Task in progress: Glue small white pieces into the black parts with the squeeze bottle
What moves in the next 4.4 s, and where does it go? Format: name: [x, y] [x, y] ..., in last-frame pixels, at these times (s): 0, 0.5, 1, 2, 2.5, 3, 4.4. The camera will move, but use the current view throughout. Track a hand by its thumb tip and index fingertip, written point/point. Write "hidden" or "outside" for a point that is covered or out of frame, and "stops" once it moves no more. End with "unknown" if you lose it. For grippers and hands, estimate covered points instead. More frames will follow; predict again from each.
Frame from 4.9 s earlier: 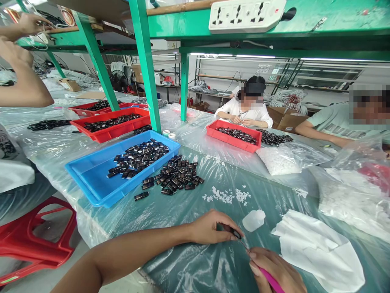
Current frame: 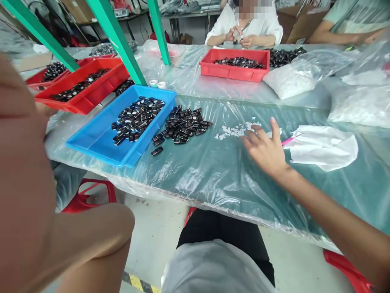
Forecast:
tiny white piece: hidden hidden hidden [241, 138] [238, 137] [242, 146] [242, 144]
right hand: [249, 141]/[241, 140] [267, 146]/[258, 146] [233, 130]/[229, 130] [245, 143]/[243, 136] [243, 145]/[238, 136] [249, 135]/[242, 131] [247, 142]/[238, 143]

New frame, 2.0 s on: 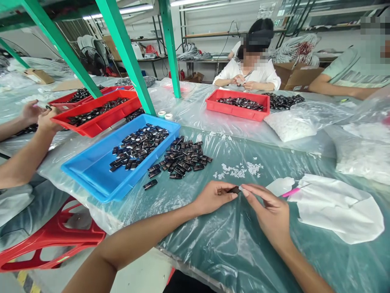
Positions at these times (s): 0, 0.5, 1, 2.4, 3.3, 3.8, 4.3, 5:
small black plastic part: [233, 190] [234, 189] [231, 200] [235, 196] [234, 198] [233, 201] [213, 182] hidden
tiny white piece: [241, 188] [238, 186] [242, 198] [242, 196] [243, 198] [243, 202] [221, 182] hidden
left hand: [242, 196]/[245, 196] [239, 195]/[243, 200] [244, 206]/[243, 210] [243, 201]/[247, 201] [243, 203]/[252, 198] [243, 206]/[248, 205] [218, 186]/[225, 183] [151, 185]/[151, 175]
right hand: [246, 194]/[244, 187] [243, 196]/[238, 185] [250, 185]/[243, 177] [248, 195]/[238, 191] [248, 196]/[242, 193] [247, 199]/[241, 195] [248, 198]/[242, 191] [241, 202]/[234, 201]

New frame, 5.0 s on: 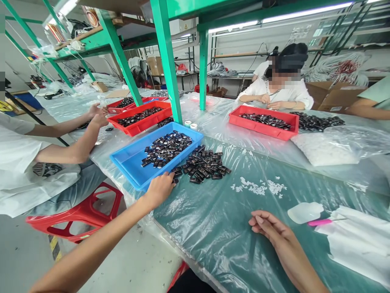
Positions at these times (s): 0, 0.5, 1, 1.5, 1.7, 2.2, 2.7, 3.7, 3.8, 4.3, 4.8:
translucent squeeze bottle: [305, 212] [305, 212] [305, 212] [305, 212] [305, 212] [305, 212] [303, 209] [291, 213] [290, 213] [291, 218] [291, 218]
small black plastic part: hidden [195, 173] [237, 191] [267, 206] [267, 202] [258, 195] [257, 197] [255, 201] stops
small black plastic part: [174, 181] [177, 168] stops
left hand: [174, 183]/[175, 175] [197, 175]/[199, 171] [239, 193]/[239, 191] [271, 202]/[277, 203] [270, 200]/[274, 197] [262, 189]/[263, 195] [268, 203]/[267, 201] [263, 210]/[264, 204] [262, 210]/[264, 204] [259, 210]/[263, 205] [259, 210]/[262, 205]
right hand: [260, 216]/[252, 214] [256, 218]/[249, 217] [263, 218]/[260, 209] [270, 218]/[270, 205] [275, 214]/[267, 204] [318, 216]/[334, 197] [296, 213]/[301, 207] [301, 209]/[295, 220] [300, 209]/[291, 216] [290, 216]/[288, 212] [289, 216]/[288, 211]

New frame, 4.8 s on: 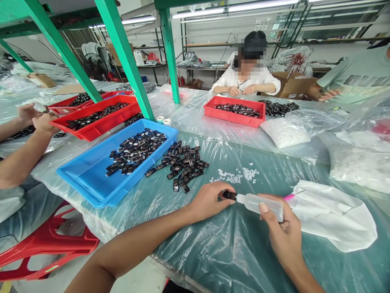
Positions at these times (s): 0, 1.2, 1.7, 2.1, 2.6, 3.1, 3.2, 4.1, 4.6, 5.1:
right hand: [260, 204]/[259, 199] [265, 201]/[260, 198] [262, 205]/[261, 199] [270, 203]/[266, 198] [263, 207]/[264, 201] [263, 206]/[262, 201] [262, 207]/[263, 200] [259, 211]/[262, 205] [265, 207]/[267, 202] [266, 207]/[265, 203]

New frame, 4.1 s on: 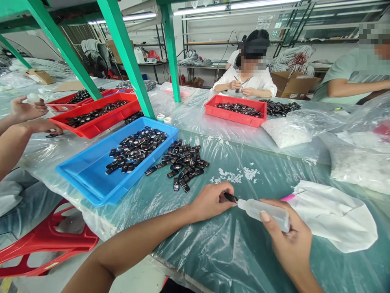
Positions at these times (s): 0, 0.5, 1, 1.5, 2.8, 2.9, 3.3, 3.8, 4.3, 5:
translucent squeeze bottle: [266, 213] [270, 210] [270, 210] [268, 211] [271, 195] stops
small black plastic part: [230, 197] [231, 197] [232, 197] [232, 197] [235, 212] [235, 213] [236, 217] [235, 217] [237, 208] [235, 200]
left hand: [238, 205]/[235, 198] [236, 202]/[242, 198] [237, 203]/[241, 198] [235, 203]/[241, 199] [241, 221]/[247, 216] [240, 222]/[247, 218] [237, 225]/[247, 223] [238, 226]/[247, 224] [242, 217]/[247, 213] [244, 207]/[248, 208]
right hand: [260, 211]/[263, 205] [267, 207]/[268, 202] [267, 207]/[266, 203] [265, 208]/[263, 203] [262, 200]/[262, 190] [249, 197]/[244, 188] [224, 173]/[223, 171] [228, 180]/[224, 182] [248, 193]/[244, 188] [247, 203]/[247, 194]

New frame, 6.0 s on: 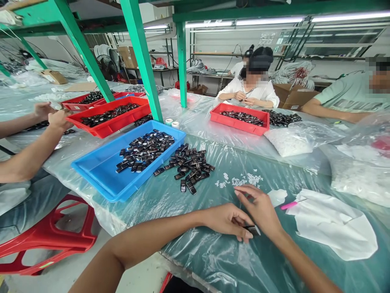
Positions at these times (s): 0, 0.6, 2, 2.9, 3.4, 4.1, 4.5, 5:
small black plastic part: [252, 230] [247, 221] [245, 209] [224, 175] hidden hidden hidden hidden
small black plastic part: hidden hidden hidden hidden hidden [206, 171] [230, 178] [190, 165]
tiny white piece: hidden hidden [254, 211] [234, 175] hidden hidden hidden hidden
left hand: [255, 241]/[260, 238] [255, 234]/[259, 227] [252, 215]/[260, 214] [233, 180]/[236, 175] [162, 146]/[161, 133] [207, 165]/[209, 163] [232, 172]/[236, 170] [200, 168]/[198, 162]
right hand: [239, 191]/[234, 189] [234, 181]/[231, 182] [258, 210]/[251, 206] [258, 209]/[250, 210] [250, 217]/[242, 223] [252, 219]/[245, 225] [258, 215]/[252, 219] [256, 218]/[251, 221]

